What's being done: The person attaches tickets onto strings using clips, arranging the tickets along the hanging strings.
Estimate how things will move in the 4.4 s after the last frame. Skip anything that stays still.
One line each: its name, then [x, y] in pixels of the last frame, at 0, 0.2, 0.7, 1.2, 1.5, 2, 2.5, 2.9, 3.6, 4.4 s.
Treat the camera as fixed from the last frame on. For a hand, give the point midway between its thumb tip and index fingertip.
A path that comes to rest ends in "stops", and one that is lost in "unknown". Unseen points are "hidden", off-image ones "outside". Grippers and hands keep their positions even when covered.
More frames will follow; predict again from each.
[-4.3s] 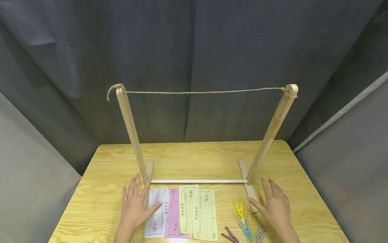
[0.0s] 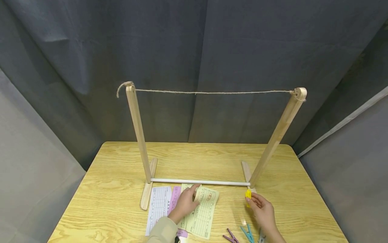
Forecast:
pale yellow ticket: [203, 213] [203, 211] [204, 211] [204, 209] [203, 204] [201, 199] [197, 192] [193, 185] [183, 170] [171, 153]
yellow clothespin: [249, 196] [249, 195] [247, 196] [246, 196] [247, 194] [248, 190] [249, 185] [248, 179] [247, 169] [241, 158]
left hand: [205, 191] [205, 189] [206, 191] [205, 191] [204, 193] [201, 189] [197, 181] [192, 175] [180, 164] [167, 148]
right hand: [252, 194] [252, 192] [249, 190] [249, 188] [250, 186] [251, 183] [253, 178] [251, 173] [250, 164] [244, 155]

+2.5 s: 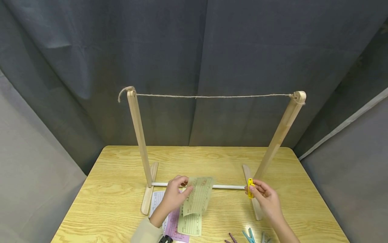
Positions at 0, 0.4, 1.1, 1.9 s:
pale yellow ticket: [198, 196] [194, 188] [184, 174] [172, 157]
yellow clothespin: [250, 188] [249, 182] [247, 172] [241, 161]
left hand: [198, 185] [193, 179] [181, 167] [168, 151]
right hand: [254, 182] [252, 176] [251, 167] [244, 157]

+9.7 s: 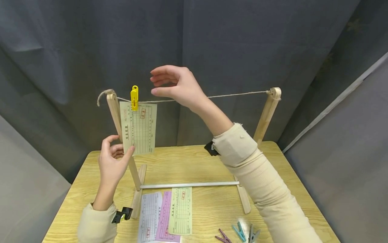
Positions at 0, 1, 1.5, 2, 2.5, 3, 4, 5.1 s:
left hand: [134, 141] [149, 167] [156, 169] [162, 171] [165, 173] [167, 176] [171, 180] [181, 190]
right hand: [158, 85] [184, 125] [203, 145] [216, 159] [229, 173] [243, 184] [263, 208] [257, 223]

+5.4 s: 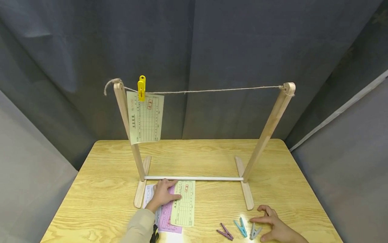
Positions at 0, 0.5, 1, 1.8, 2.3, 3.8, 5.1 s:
pale yellow ticket: [184, 203] [184, 203] [182, 202] [181, 198] [178, 197] [184, 188] [185, 182]
gray clothespin: [255, 232] [255, 232] [255, 226] [260, 219] [260, 219] [259, 208] [254, 195]
left hand: [186, 186] [185, 188] [185, 188] [184, 183] [185, 185] [187, 176] [185, 169]
right hand: [259, 224] [259, 224] [261, 218] [264, 210] [263, 208] [262, 199] [258, 187]

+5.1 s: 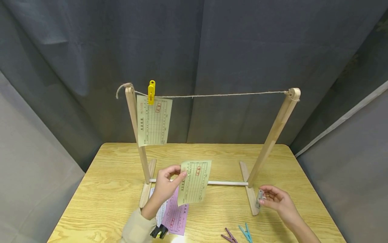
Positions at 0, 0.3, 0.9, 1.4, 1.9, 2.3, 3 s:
pale yellow ticket: [194, 182] [194, 178] [191, 169] [191, 160] [192, 149] [190, 141] [186, 128]
gray clothespin: [259, 198] [259, 193] [254, 174] [252, 163] [247, 151] [242, 141] [235, 127]
left hand: [191, 171] [190, 168] [187, 159] [186, 152] [186, 140] [184, 130] [180, 115]
right hand: [263, 192] [262, 187] [259, 170] [256, 160] [252, 148] [246, 139] [241, 123]

